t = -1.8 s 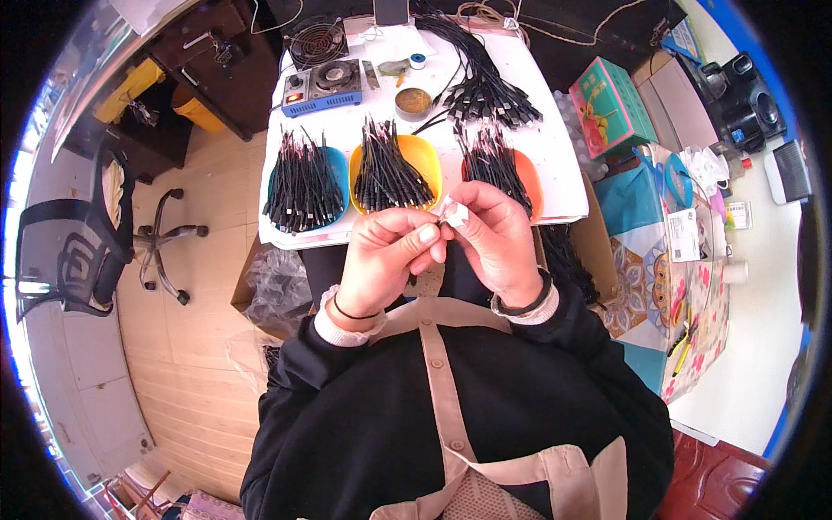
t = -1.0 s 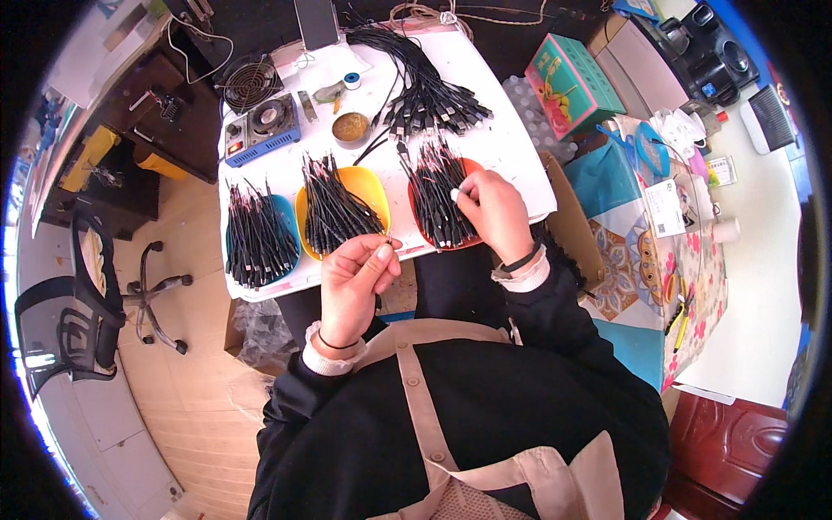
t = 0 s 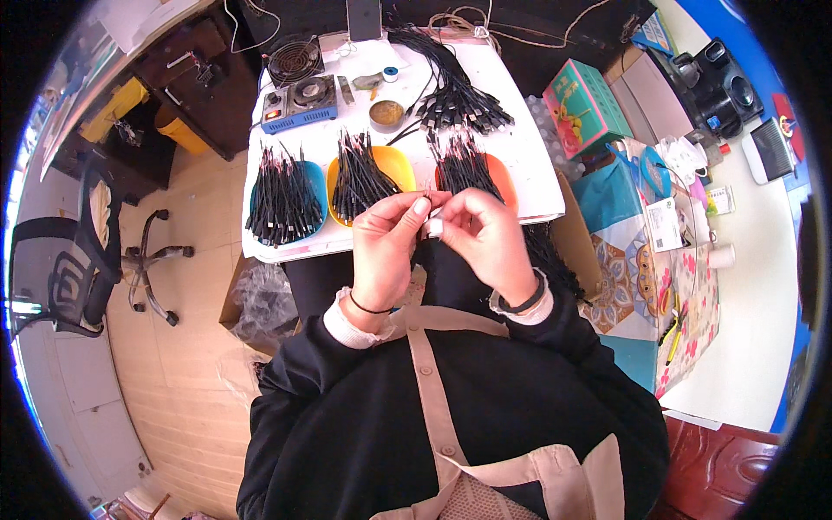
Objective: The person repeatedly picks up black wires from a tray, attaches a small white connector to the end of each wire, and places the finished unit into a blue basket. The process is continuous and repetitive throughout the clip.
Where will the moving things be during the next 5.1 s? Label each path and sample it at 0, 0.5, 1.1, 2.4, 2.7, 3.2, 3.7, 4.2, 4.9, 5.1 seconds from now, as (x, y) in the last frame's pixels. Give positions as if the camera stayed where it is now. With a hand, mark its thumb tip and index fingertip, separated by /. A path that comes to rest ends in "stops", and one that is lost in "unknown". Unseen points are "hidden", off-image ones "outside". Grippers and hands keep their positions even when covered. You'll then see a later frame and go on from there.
bunch of black cables: (422, 224) (429, 209) (443, 220) (364, 220) (379, 226) (354, 279) (399, 307) (402, 282) (440, 316) (442, 319)
long black USB cable: hidden hidden hidden (443, 60) (440, 83) (431, 150) (412, 286) hidden hidden hidden
left hand: (422, 203)/(434, 193) (422, 207)/(437, 206) (437, 225)/(449, 227) (364, 226)/(375, 226) (368, 186)/(385, 183) (340, 280)/(355, 268) (395, 315)/(410, 319) (399, 289)/(410, 282) (430, 318)/(434, 313) (432, 321)/(437, 317)
right hand: (438, 221)/(445, 215) (447, 197)/(445, 193) (452, 203)/(441, 200) (467, 31)/(468, 36) (447, 136)/(446, 132) (408, 292)/(401, 286) (435, 266)/(422, 254) (444, 290)/(441, 265) (465, 318)/(446, 320) (462, 319)/(450, 319)

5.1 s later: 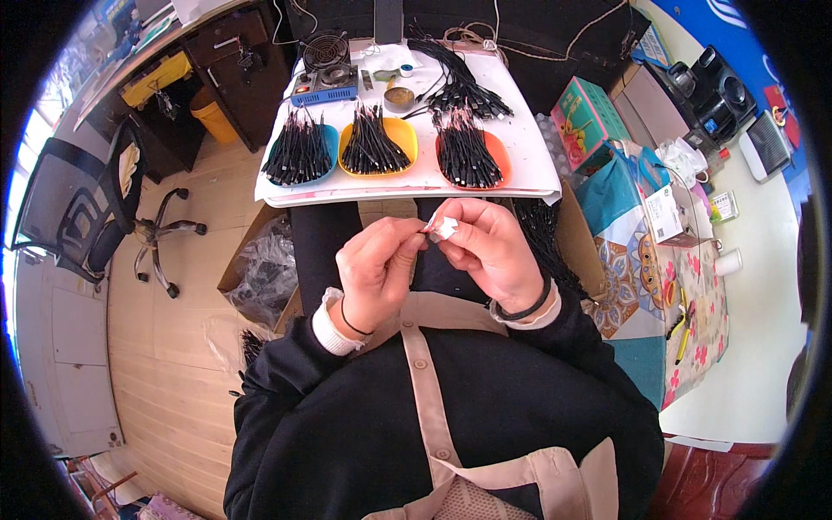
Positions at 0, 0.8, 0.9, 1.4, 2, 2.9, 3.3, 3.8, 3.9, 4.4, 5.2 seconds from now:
bunch of black cables: (425, 230) (436, 242) (439, 243) (436, 236) (440, 246) (438, 252) (444, 250) (442, 263) (443, 263) (437, 276) (425, 266)
left hand: (415, 232)/(421, 228) (429, 245)/(443, 245) (429, 246)/(443, 246) (427, 242)/(439, 243) (430, 251)/(439, 259) (422, 267)/(440, 244) (435, 262)/(440, 255) (433, 267)/(438, 267) (433, 267)/(438, 264) (430, 277)/(438, 277) (418, 267)/(424, 263)
right hand: (444, 228)/(434, 232) (448, 225)/(433, 225) (447, 229)/(435, 227) (446, 219)/(433, 218) (457, 213)/(464, 228) (454, 248)/(450, 257) (462, 253)/(463, 238) (463, 265)/(459, 250) (461, 264)/(457, 252) (457, 275)/(455, 263) (439, 265)/(440, 254)

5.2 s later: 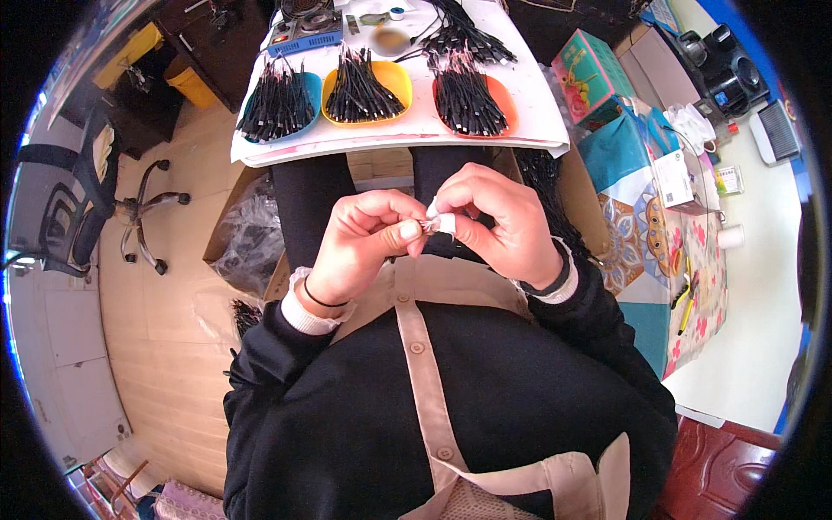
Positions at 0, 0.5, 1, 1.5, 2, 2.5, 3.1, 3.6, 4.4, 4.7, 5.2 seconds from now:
bunch of black cables: (426, 226) (425, 221) (427, 220) (442, 221) (419, 141) (381, 34) (379, 48) (324, 22) (305, 32) (307, 21) (464, 60)
left hand: (418, 228)/(425, 222) (418, 225)/(425, 218) (418, 221)/(427, 217) (430, 220)/(446, 218) (412, 138)/(424, 137) (371, 36)/(376, 35) (367, 48)/(369, 49) (321, 22)/(322, 19) (301, 31)/(302, 28) (304, 22)/(306, 19) (469, 45)/(474, 41)
right hand: (443, 225)/(444, 212) (453, 225)/(448, 205) (449, 224)/(443, 223) (453, 226)/(457, 215) (435, 132)/(434, 136) (427, 133)/(418, 140) (430, 138)/(422, 138) (429, 146)/(424, 148) (423, 147)/(419, 148) (430, 149)/(424, 150) (453, 126)/(451, 120)

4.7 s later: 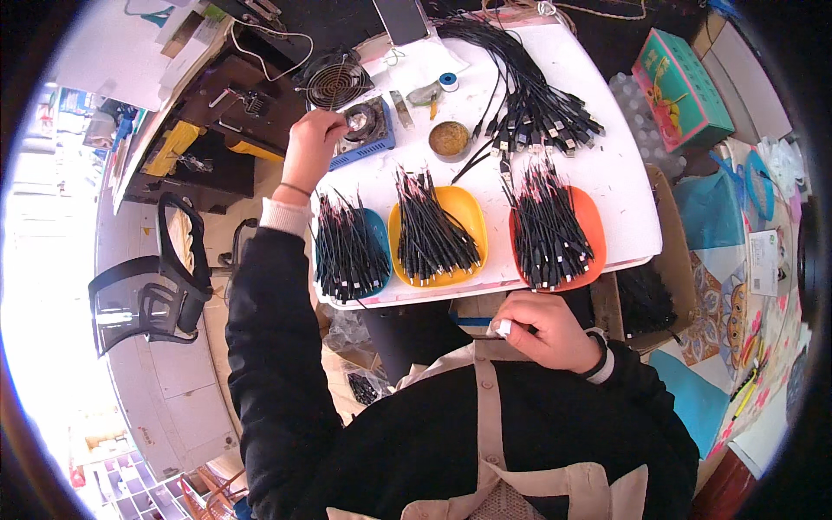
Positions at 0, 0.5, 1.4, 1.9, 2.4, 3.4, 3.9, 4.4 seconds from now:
bunch of black cables: (345, 126) (532, 281) hidden hidden hidden hidden hidden hidden
bunch of black cables: hidden hidden (346, 235) (341, 231) (336, 265) (398, 308) (440, 327) (450, 324)
short black cable: hidden hidden hidden hidden (440, 224) (421, 304) (448, 352) hidden
left hand: (341, 128)/(342, 123) (534, 295)/(546, 261) (356, 227)/(349, 228) (342, 218)/(337, 222) (342, 262)/(349, 255) (381, 286)/(388, 279) (424, 308)/(432, 306) (444, 318)/(451, 315)
right hand: (503, 331)/(499, 326) (519, 348)/(520, 331) (674, 235)/(674, 231) (503, 242)/(501, 229) (448, 222)/(460, 219) (425, 291)/(432, 282) (451, 333)/(460, 325) (467, 316)/(466, 307)

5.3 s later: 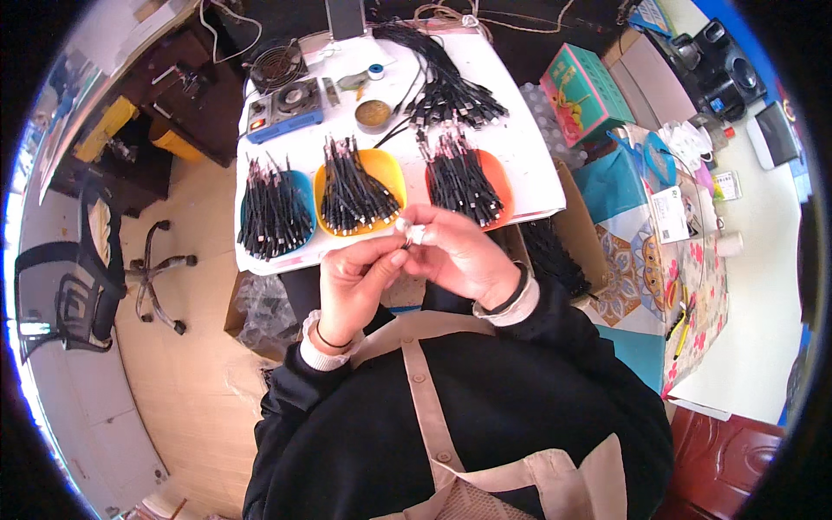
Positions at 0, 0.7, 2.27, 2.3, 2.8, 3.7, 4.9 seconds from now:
bunch of black cables: (407, 244) (396, 236) (420, 234) (419, 233) (388, 223) (378, 228) (438, 306)
long black USB cable: hidden hidden (428, 67) (428, 67) (413, 92) (391, 313) hidden
left hand: (401, 256)/(408, 241) (390, 211)/(402, 205) (421, 240)/(433, 242) (417, 238)/(429, 241) (383, 223)/(391, 228) (359, 177)/(382, 186) (428, 308)/(442, 301)
right hand: (415, 229)/(403, 228) (466, 181)/(474, 176) (432, 216)/(421, 220) (429, 214)/(421, 219) (412, 83)/(422, 78) (413, 307)/(417, 299) (456, 311)/(454, 305)

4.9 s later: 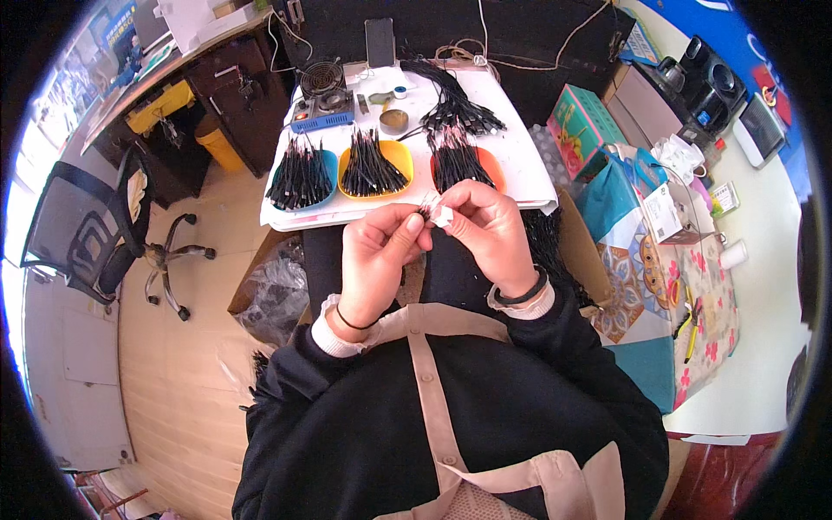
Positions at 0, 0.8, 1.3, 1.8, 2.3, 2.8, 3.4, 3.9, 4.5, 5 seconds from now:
bunch of black cables: (425, 214) (436, 240) (438, 245) (443, 245) (435, 244) (429, 264) (434, 262) (435, 264) (437, 272) (428, 286)
left hand: (417, 218)/(430, 217) (427, 243)/(440, 248) (430, 245)/(444, 246) (435, 249)/(446, 244) (435, 252)/(441, 253) (422, 267)/(429, 275) (415, 282)/(426, 264) (420, 277)/(426, 261) (427, 280)/(430, 271) (420, 287)/(430, 285)
right hand: (439, 214)/(439, 210) (453, 222)/(439, 211) (451, 233)/(444, 229) (450, 233)/(420, 223) (438, 238)/(453, 244) (460, 266)/(449, 238) (449, 264)/(447, 267) (451, 268)/(453, 258) (450, 275)/(452, 261) (448, 289)/(441, 272)

